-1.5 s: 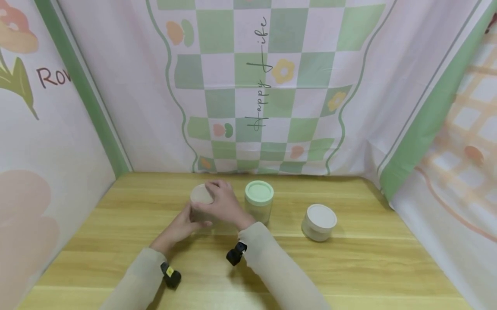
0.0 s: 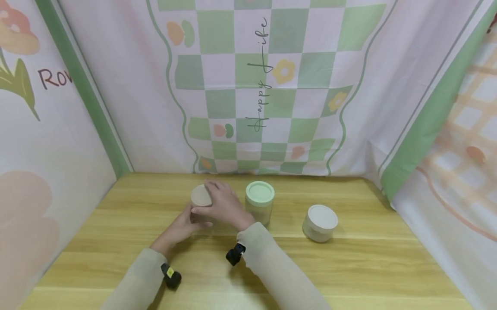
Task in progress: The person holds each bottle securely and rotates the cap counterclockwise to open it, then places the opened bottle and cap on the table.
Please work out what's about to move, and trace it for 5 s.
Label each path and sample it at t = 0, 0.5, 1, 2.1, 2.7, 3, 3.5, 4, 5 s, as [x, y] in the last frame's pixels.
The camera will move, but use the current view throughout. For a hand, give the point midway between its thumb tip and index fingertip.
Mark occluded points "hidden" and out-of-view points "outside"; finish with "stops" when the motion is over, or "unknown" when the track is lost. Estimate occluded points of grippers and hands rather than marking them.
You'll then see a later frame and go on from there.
beige jar lid: [203, 195] [202, 195] [202, 194] [202, 204] [206, 209] [205, 212] [205, 224] [204, 244] [200, 256]
right hand: [209, 195] [208, 193] [207, 192] [207, 199] [211, 208] [211, 210] [212, 223] [214, 242] [211, 255]

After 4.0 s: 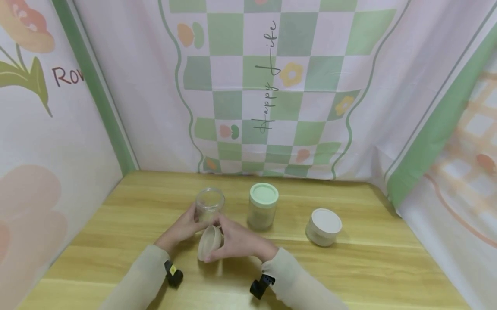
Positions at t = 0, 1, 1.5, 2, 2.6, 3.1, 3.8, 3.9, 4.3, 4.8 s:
beige jar lid: [210, 244] [205, 255] [205, 254] [208, 256] [208, 256] [208, 256] [208, 256] [208, 256] hidden hidden
left hand: [220, 207] [220, 209] [218, 209] [219, 206] [224, 194] [236, 190] [268, 201] [269, 201] stops
right hand: [217, 242] [214, 254] [214, 252] [220, 245] [234, 218] [256, 199] [269, 189] stops

